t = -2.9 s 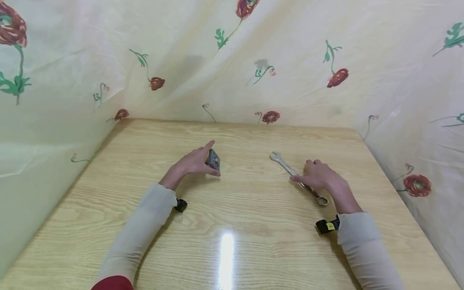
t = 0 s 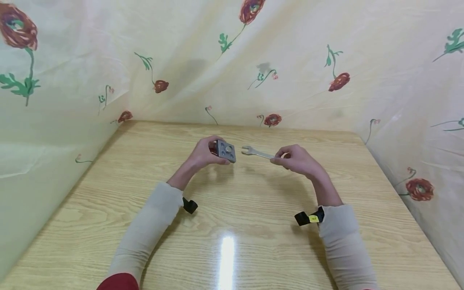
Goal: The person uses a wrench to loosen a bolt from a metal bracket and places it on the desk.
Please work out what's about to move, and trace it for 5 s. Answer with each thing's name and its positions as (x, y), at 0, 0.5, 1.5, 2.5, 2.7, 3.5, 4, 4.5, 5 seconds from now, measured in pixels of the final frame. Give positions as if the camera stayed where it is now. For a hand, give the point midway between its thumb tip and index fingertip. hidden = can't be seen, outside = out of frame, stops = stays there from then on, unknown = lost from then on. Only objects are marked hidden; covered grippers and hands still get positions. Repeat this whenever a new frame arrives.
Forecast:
square gray metal bracket: (226, 151) (228, 144) (222, 143) (242, 187) (237, 171) (229, 144) (241, 165) (242, 203) (234, 146)
silver combination wrench: (270, 157) (261, 153) (246, 159) (265, 177) (272, 165) (257, 154) (266, 165) (269, 184) (272, 151)
silver hex bolt: (228, 149) (230, 142) (227, 140) (244, 185) (239, 169) (233, 141) (244, 162) (244, 201) (236, 144)
left hand: (235, 152) (237, 146) (235, 144) (249, 189) (246, 173) (240, 146) (250, 168) (250, 203) (244, 150)
right hand: (281, 162) (270, 159) (253, 165) (277, 179) (283, 166) (267, 161) (276, 169) (281, 187) (283, 158)

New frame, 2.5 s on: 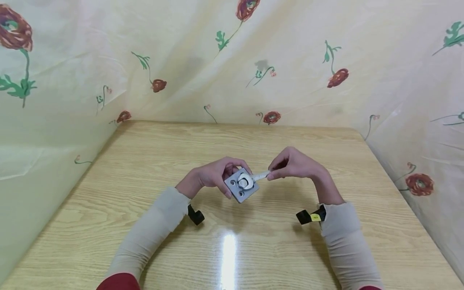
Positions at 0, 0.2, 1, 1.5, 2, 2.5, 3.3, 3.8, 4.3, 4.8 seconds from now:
square gray metal bracket: (241, 185) (236, 169) (228, 142) (240, 163) (242, 201) (233, 144) (218, 138) (222, 139) (231, 143) (241, 175)
silver combination wrench: (265, 175) (269, 162) (250, 152) (259, 162) (267, 181) (265, 149) (237, 154) (241, 152) (255, 152) (260, 168)
silver hex bolt: (243, 183) (238, 167) (231, 140) (243, 160) (244, 199) (235, 142) (222, 135) (225, 136) (234, 141) (245, 172)
left hand: (248, 187) (245, 171) (239, 144) (249, 166) (249, 201) (243, 148) (231, 138) (234, 139) (241, 145) (252, 177)
right hand: (276, 176) (282, 164) (266, 159) (275, 167) (280, 185) (282, 156) (253, 162) (257, 160) (269, 157) (276, 173)

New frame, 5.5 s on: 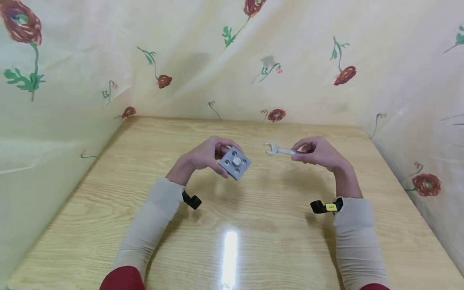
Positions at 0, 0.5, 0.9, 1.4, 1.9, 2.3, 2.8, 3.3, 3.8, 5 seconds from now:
square gray metal bracket: (235, 163) (229, 146) (230, 147) (230, 148) (231, 148) (239, 150) stops
silver combination wrench: (291, 152) (303, 152) (303, 156) (304, 158) (304, 159) (317, 166) stops
silver hex bolt: (236, 161) (230, 144) (231, 146) (231, 146) (233, 146) (241, 149) (243, 149) stops
left hand: (243, 166) (236, 148) (237, 149) (237, 150) (239, 150) (248, 153) (254, 153) stops
right hand: (299, 156) (310, 157) (313, 160) (313, 161) (314, 159) (284, 141) (251, 150) stops

